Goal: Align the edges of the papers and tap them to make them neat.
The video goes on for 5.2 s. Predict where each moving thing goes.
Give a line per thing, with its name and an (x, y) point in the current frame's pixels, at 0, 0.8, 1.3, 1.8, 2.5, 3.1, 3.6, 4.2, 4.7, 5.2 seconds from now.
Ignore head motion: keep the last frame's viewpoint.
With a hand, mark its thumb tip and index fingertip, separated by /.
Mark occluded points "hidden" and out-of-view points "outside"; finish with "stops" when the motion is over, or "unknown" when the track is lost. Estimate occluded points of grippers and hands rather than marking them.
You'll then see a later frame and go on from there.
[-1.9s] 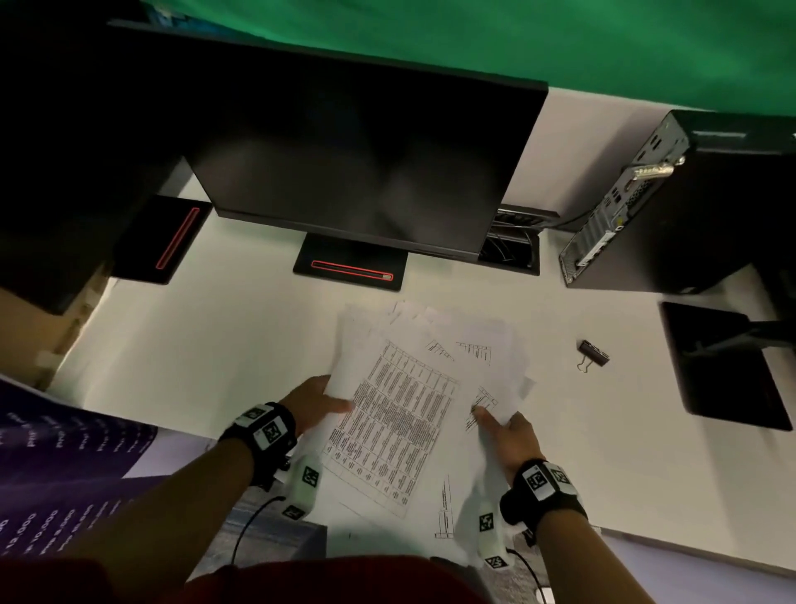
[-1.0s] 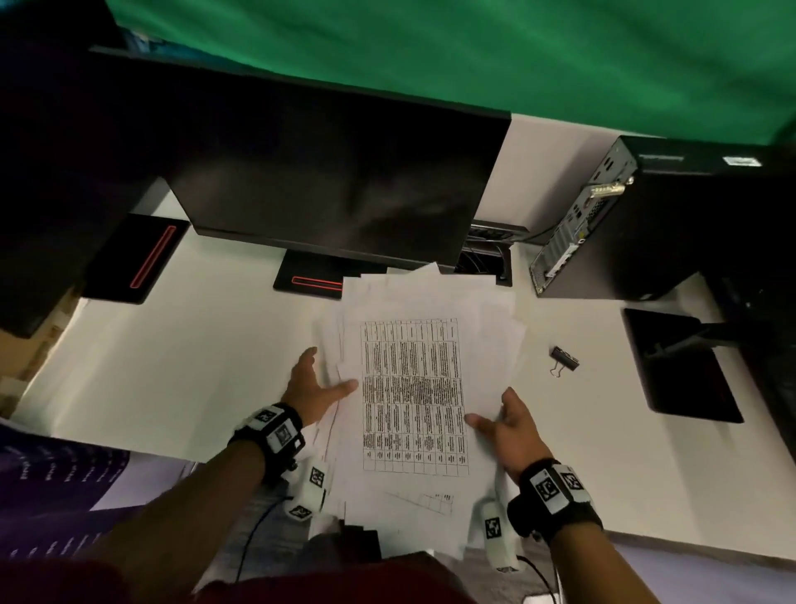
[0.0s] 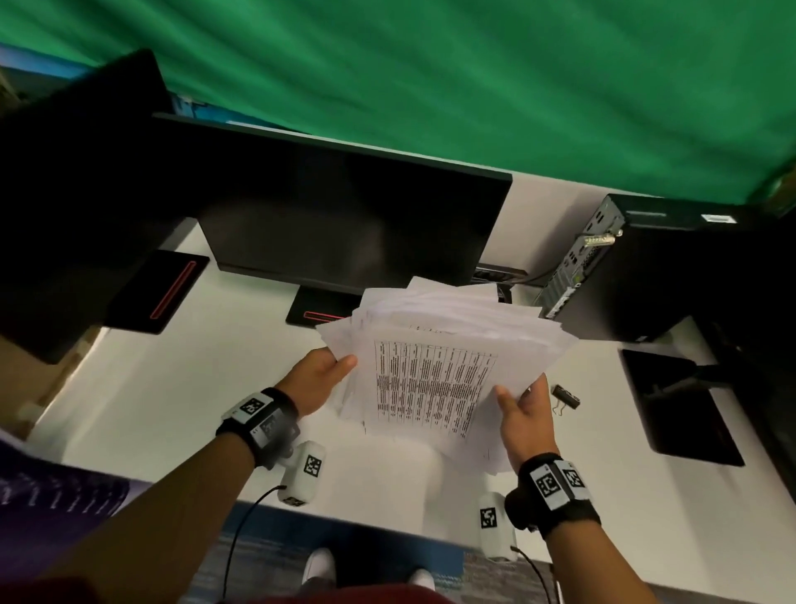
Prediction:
stack of printed white papers: (438, 367) (438, 351) (431, 369) (424, 344) (421, 355) (414, 358) (412, 357) (415, 359) (411, 358) (411, 349)
left hand: (353, 357)/(368, 358) (378, 366)/(370, 334) (370, 349)/(373, 334) (364, 359)/(357, 308) (371, 340)/(368, 320) (365, 303)/(361, 300) (363, 295)/(366, 299) (352, 289)/(362, 289) (343, 271)/(353, 293) (391, 306)/(395, 291)
right hand: (500, 392)/(514, 362) (497, 379)/(507, 380) (480, 385)/(506, 359) (470, 391)/(503, 349) (467, 376)/(482, 345) (480, 334)/(486, 325) (481, 329)/(483, 329) (504, 328)/(495, 323) (450, 367)/(468, 324) (430, 305)/(438, 249)

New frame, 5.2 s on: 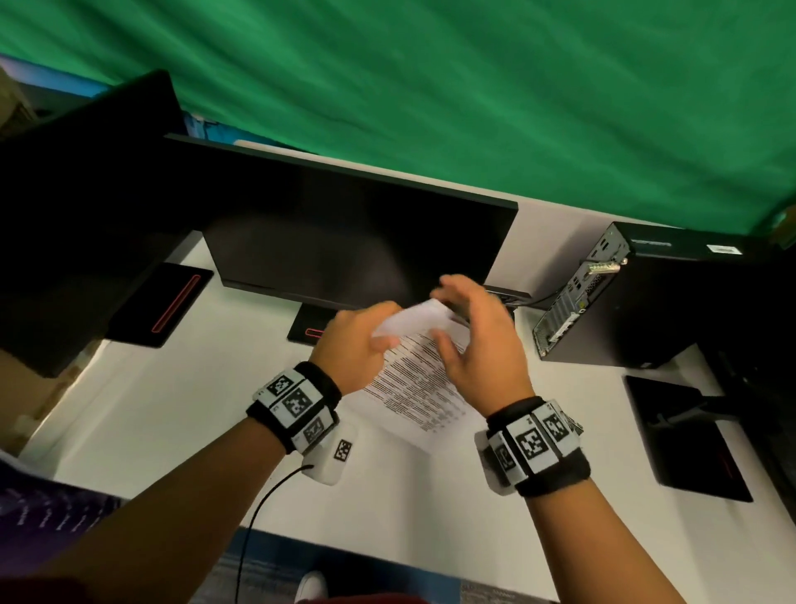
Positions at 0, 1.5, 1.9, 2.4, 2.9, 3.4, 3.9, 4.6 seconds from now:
stack of printed white papers: (413, 376) (410, 405) (410, 406) (413, 403) (417, 400) (416, 406) (413, 389) (430, 366)
left hand: (394, 331)/(398, 316) (342, 345)/(343, 350) (340, 346)/(350, 342) (336, 341)/(348, 335) (342, 381)/(347, 355) (344, 374)/(351, 367) (422, 377)/(423, 325) (375, 335)/(370, 316)
right hand: (433, 332)/(443, 277) (494, 390)/(491, 388) (493, 391)/(489, 392) (496, 391)/(496, 391) (484, 425)/(499, 395) (485, 430)/(486, 401) (468, 374)/(461, 355) (480, 356)/(489, 339)

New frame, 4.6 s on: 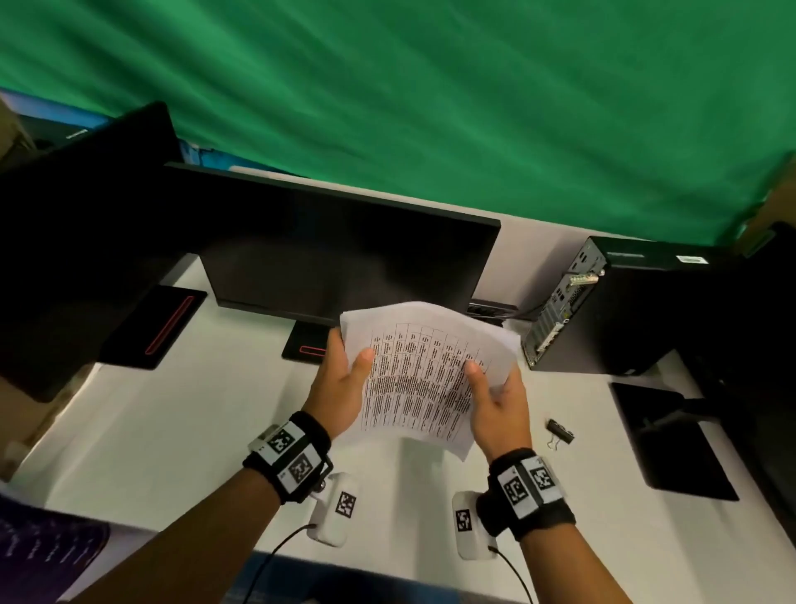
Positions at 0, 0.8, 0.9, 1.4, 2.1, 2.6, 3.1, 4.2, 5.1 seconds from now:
stack of printed white papers: (423, 376) (418, 400) (418, 399) (417, 395) (415, 395) (417, 399) (416, 400) stops
left hand: (370, 348)/(365, 330) (366, 335)/(370, 337) (366, 334)/(371, 338) (373, 338)/(371, 335) (362, 336)/(376, 337) (360, 369)/(368, 346) (363, 375)/(362, 354) (366, 378)/(368, 358) (362, 382)/(369, 361)
right hand: (471, 365)/(478, 349) (484, 365)/(472, 370) (484, 366)/(472, 368) (477, 360)/(468, 365) (482, 359)/(470, 366) (473, 388)/(475, 379) (468, 393)/(475, 384) (363, 404)/(375, 337) (376, 393)/(373, 323)

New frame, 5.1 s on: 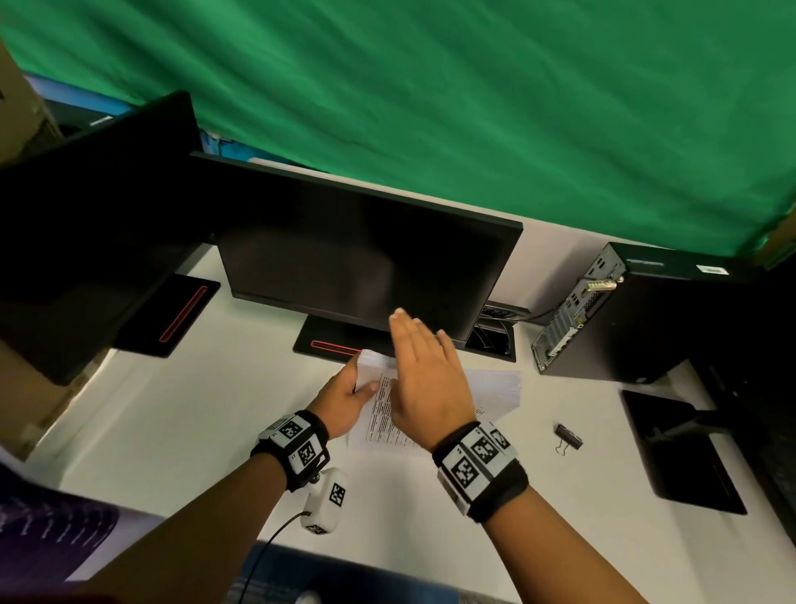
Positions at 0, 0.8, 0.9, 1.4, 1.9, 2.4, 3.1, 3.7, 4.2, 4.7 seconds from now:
stack of printed white papers: (427, 401) (426, 390) (420, 414) (424, 427) (424, 428) (422, 425) (425, 422) (422, 426) (424, 406) (428, 369)
left hand: (378, 379)/(385, 358) (352, 366)/(350, 351) (356, 387)/(350, 371) (359, 367)/(363, 372) (351, 366)/(365, 370) (353, 363)/(361, 367) (357, 390)/(358, 368) (345, 389)/(354, 389) (402, 354)/(409, 347) (370, 319)/(374, 307)
right hand: (393, 390)/(393, 320) (486, 413)/(487, 393) (476, 427)/(483, 411) (503, 404)/(492, 418) (505, 408)/(496, 415) (500, 407)/(496, 414) (502, 426)/(506, 414) (495, 441)/(505, 413) (437, 379)/(435, 355) (471, 362)/(480, 342)

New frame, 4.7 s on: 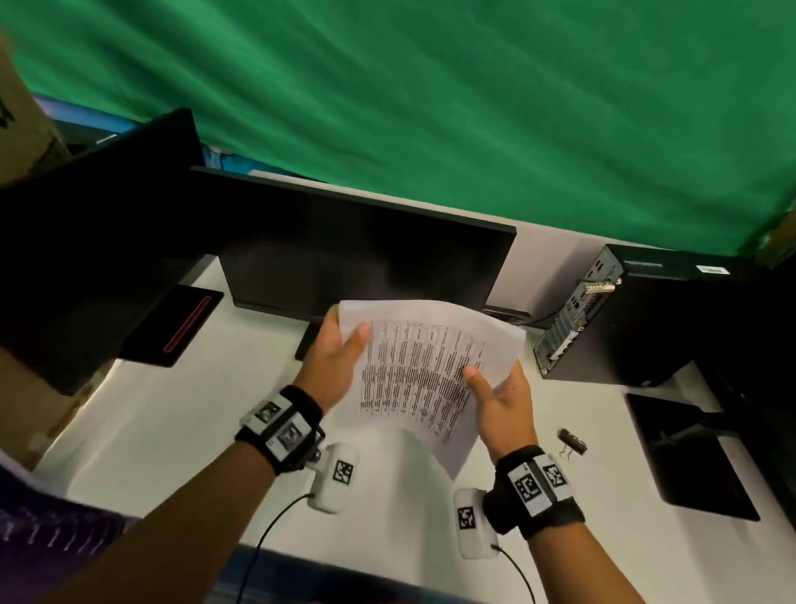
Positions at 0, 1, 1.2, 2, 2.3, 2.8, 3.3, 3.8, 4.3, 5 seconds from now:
stack of printed white papers: (423, 374) (422, 402) stops
left hand: (364, 325)/(369, 314) (364, 337)/(372, 350) (372, 340)/(374, 343) (367, 378)/(366, 361) (378, 379)/(376, 364) (367, 339)/(371, 351) (378, 346)/(375, 353) (373, 376)/(378, 358) (375, 385)/(374, 369) (377, 385)/(376, 365)
right hand: (467, 366)/(475, 346) (485, 374)/(465, 377) (485, 375)/(463, 378) (466, 425)/(471, 404) (461, 423)/(471, 398) (490, 374)/(459, 385) (488, 373)/(469, 385) (471, 404)/(482, 384) (472, 407)/(484, 393) (438, 403)/(470, 347)

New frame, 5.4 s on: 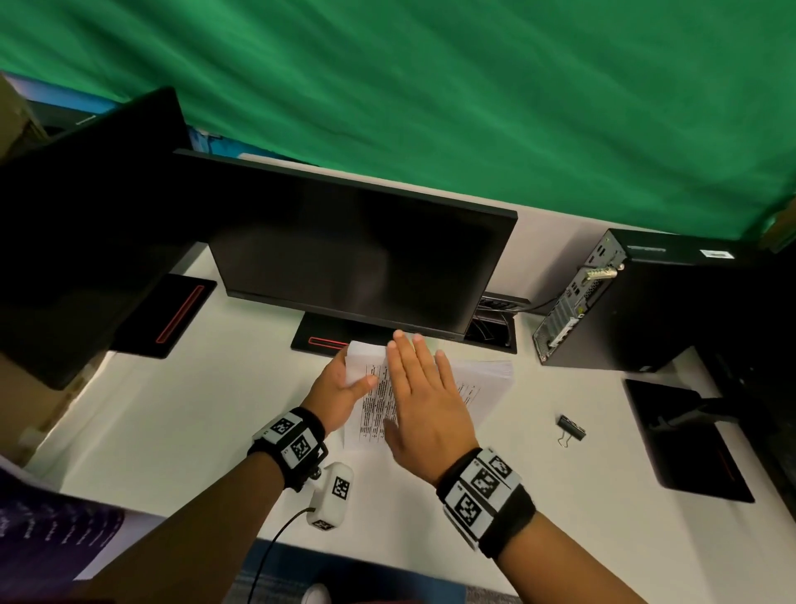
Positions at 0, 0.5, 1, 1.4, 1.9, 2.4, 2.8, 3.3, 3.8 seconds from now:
stack of printed white papers: (420, 396) (419, 396) (406, 385) (417, 383) (412, 412) stops
left hand: (378, 376)/(376, 354) (380, 377)/(375, 354) (350, 393)/(349, 376) (338, 364)/(336, 349) (339, 359)/(341, 361) (340, 359)/(353, 361) (335, 356)/(352, 360) (348, 360)/(350, 360) (340, 356)/(350, 355)
right hand: (382, 409)/(392, 339) (382, 373)/(382, 336) (437, 337)/(443, 338) (481, 394)/(482, 378) (490, 390)/(482, 398) (493, 395)/(486, 397) (493, 389)/(487, 397) (490, 391)/(487, 398) (494, 399)/(484, 400)

